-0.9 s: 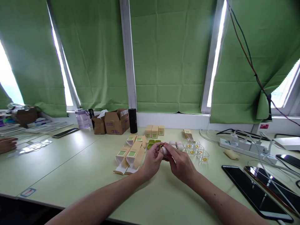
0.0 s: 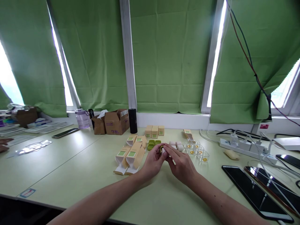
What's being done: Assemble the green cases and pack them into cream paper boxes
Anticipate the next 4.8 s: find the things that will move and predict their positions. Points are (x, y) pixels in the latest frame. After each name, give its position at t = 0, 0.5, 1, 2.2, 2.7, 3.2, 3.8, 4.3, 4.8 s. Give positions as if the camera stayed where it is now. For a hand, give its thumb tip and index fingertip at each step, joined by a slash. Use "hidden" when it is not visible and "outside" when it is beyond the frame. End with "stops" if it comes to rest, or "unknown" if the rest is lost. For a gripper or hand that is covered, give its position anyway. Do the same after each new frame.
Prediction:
green case base with pale pink insert: (163, 151) (163, 151) (162, 149) (165, 150) (165, 149) (160, 143) (159, 143) stops
clear lid with gold emblem: (205, 157) (205, 157) (205, 157) (205, 157) (205, 157) (205, 157) (192, 161) (171, 160) (171, 153)
left hand: (168, 152)/(167, 144) (167, 151)/(167, 146) (162, 146)/(167, 145) (162, 153)/(166, 144) (166, 154)/(164, 145) (160, 143)/(161, 147) (160, 143)/(161, 146) (159, 142)/(160, 145) (158, 142)/(159, 145)
right hand: (168, 155)/(162, 146) (168, 155)/(162, 145) (168, 156)/(165, 142) (171, 146)/(167, 151) (172, 146)/(170, 152) (182, 153)/(180, 155) (194, 157)/(192, 158) (179, 155)/(171, 150) (170, 159)/(168, 150)

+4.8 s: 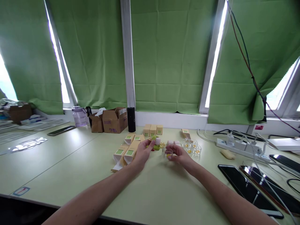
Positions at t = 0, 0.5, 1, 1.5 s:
right hand: (168, 157)/(166, 149) (175, 143)/(168, 142) (165, 159)/(166, 144) (166, 150)/(165, 147)

